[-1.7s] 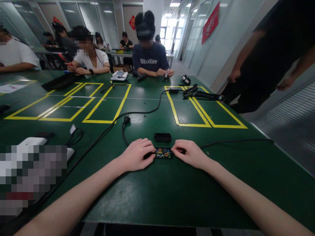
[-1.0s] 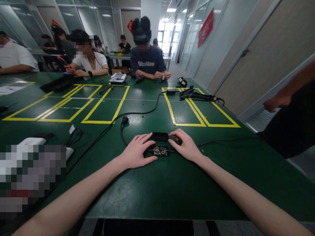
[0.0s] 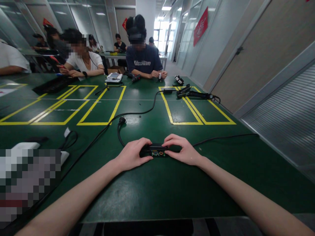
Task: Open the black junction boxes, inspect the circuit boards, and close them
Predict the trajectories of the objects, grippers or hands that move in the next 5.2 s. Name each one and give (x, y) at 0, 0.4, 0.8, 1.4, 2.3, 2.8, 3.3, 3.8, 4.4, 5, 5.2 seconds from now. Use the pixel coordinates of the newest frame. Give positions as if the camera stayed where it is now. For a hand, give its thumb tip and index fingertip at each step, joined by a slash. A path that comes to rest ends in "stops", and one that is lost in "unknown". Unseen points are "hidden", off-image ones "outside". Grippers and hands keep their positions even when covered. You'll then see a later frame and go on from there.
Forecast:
circuit board with black power cord: (158, 153) (157, 153) (156, 153) (157, 154) (159, 156) (160, 158) (161, 158) (160, 157) (161, 154) (162, 155) (164, 155)
black junction box lid: (157, 147) (157, 149) (156, 149) (157, 151) (159, 153) (160, 155) (161, 156) (160, 155) (161, 152) (162, 152) (164, 153)
black junction box base: (158, 156) (157, 155) (156, 154) (157, 156) (159, 158) (160, 160) (161, 160) (160, 159) (161, 156) (163, 157) (164, 157)
left hand: (151, 158)/(151, 146) (150, 156)/(152, 150) (151, 157)/(153, 148) (154, 157)/(155, 149) (155, 157)/(156, 150) (158, 160)/(155, 153) (160, 163)/(159, 153) (158, 160)/(159, 150) (157, 156)/(159, 146) (157, 157)/(159, 148) (158, 158)/(160, 150)
right hand: (165, 150)/(162, 149) (163, 155)/(160, 152) (161, 156)/(155, 151) (160, 157)/(155, 149) (162, 159)/(159, 154) (160, 161)/(160, 154) (160, 161)/(161, 156) (160, 160)/(160, 153) (162, 159)/(158, 148) (163, 159)/(160, 149) (165, 164)/(164, 153)

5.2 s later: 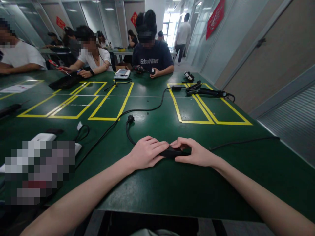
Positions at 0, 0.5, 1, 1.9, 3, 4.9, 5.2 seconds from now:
circuit board with black power cord: (172, 153) (189, 128) (219, 117) hidden (231, 122) (219, 122) (182, 135)
black junction box lid: (172, 151) (189, 126) (219, 115) hidden (234, 120) (220, 120) (181, 131)
black junction box base: (172, 155) (188, 131) (218, 119) hidden (230, 126) (214, 124) (176, 138)
left hand: (166, 155)/(168, 147) (163, 151)/(169, 141) (163, 156)/(167, 152) (162, 156)/(165, 154) (162, 157)/(164, 155) (162, 157)/(164, 156) (162, 156)/(168, 151)
right hand: (173, 161)/(172, 151) (193, 131)/(195, 130) (214, 118)/(223, 118) unknown

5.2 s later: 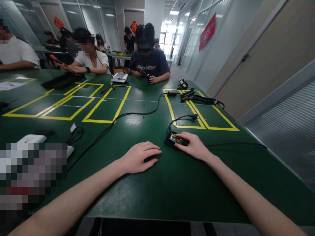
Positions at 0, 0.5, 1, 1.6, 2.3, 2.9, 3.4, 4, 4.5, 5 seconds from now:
circuit board with black power cord: (177, 139) (162, 158) (161, 157) (161, 156) (159, 149) (160, 146) (161, 155) (160, 150) stops
black junction box lid: (175, 135) (161, 150) (159, 144) (159, 143) (161, 139) stops
black junction box base: (171, 142) (160, 169) (160, 169) (160, 169) (161, 158) (162, 158) (162, 158) (160, 153) stops
left hand: (157, 160)/(162, 155) (158, 165)/(160, 152) (160, 172)/(161, 151) (159, 161)/(158, 151) (151, 150)/(155, 146) (151, 147)/(153, 143) (152, 155)/(154, 153) (151, 149)/(151, 149) (150, 150)/(150, 153) (152, 150)/(149, 154)
right hand: (175, 144)/(172, 138) (164, 162)/(159, 157) (161, 159)/(158, 155) (161, 162)/(157, 150) (165, 153)/(159, 146) (168, 146)/(165, 143) (172, 149)/(177, 158) (169, 148)/(168, 153) stops

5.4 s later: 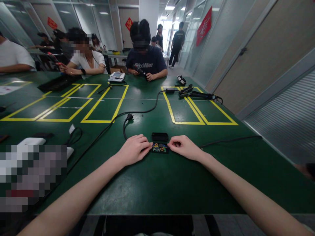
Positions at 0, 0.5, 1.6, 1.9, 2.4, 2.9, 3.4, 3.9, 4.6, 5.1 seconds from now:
circuit board with black power cord: (159, 147) (161, 149) (162, 151) (161, 152) (163, 152) (164, 153) (160, 152) (160, 150) (162, 152) (162, 151)
black junction box lid: (159, 136) (160, 136) (161, 144) (162, 146) (163, 147) (164, 149) (160, 148) stops
left hand: (152, 147)/(150, 149) (152, 149)/(153, 148) (154, 154)/(158, 149) (155, 154)/(153, 155) (155, 154)/(161, 149) (155, 155)/(160, 151) (154, 156)/(156, 152) (159, 153)/(157, 145) (159, 155)/(161, 148) (159, 156)/(164, 143)
right hand: (168, 146)/(172, 151) (168, 140)/(169, 140) (167, 147)/(168, 145) (168, 152)/(169, 148) (167, 153)/(166, 150) (167, 156)/(163, 150) (166, 157)/(164, 151) (163, 151)/(160, 147) (163, 154)/(158, 147) (164, 154)/(158, 146)

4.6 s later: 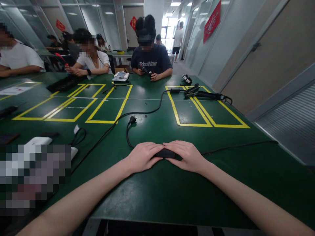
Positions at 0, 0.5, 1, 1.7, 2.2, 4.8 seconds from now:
circuit board with black power cord: (166, 155) (166, 154) (167, 154) (170, 151) (168, 155) (221, 123)
black junction box lid: (166, 152) (166, 152) (167, 152) (170, 149) (168, 152) (222, 121)
black junction box base: (166, 157) (166, 156) (167, 156) (170, 153) (168, 158) (221, 125)
left hand: (162, 158)/(165, 150) (163, 158)/(168, 145) (162, 157)/(168, 145) (159, 152)/(169, 145) (164, 161)/(168, 149) (162, 166)/(167, 153)
right hand: (167, 157)/(162, 149) (168, 157)/(162, 149) (169, 157)/(162, 149) (170, 155)/(166, 147) (168, 156)/(168, 152) (215, 126)/(220, 119)

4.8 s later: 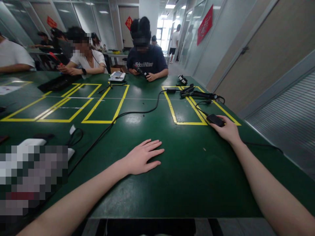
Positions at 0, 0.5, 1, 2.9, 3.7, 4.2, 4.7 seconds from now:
circuit board with black power cord: (216, 121) (220, 122) hidden (209, 122) (167, 157) (166, 154) (164, 153)
black junction box lid: (216, 119) (222, 119) hidden (209, 119) (163, 147) (162, 141) (161, 143)
black junction box base: (215, 123) (216, 123) hidden (204, 124) (168, 167) (168, 167) (166, 163)
left hand: (160, 164)/(165, 152) (160, 164)/(165, 152) (160, 164)/(165, 152) (159, 164)/(165, 152) (161, 163)/(162, 153) (161, 160)/(163, 146) (156, 154)/(160, 149)
right hand: (210, 124)/(214, 118) (217, 120)/(220, 119) unknown

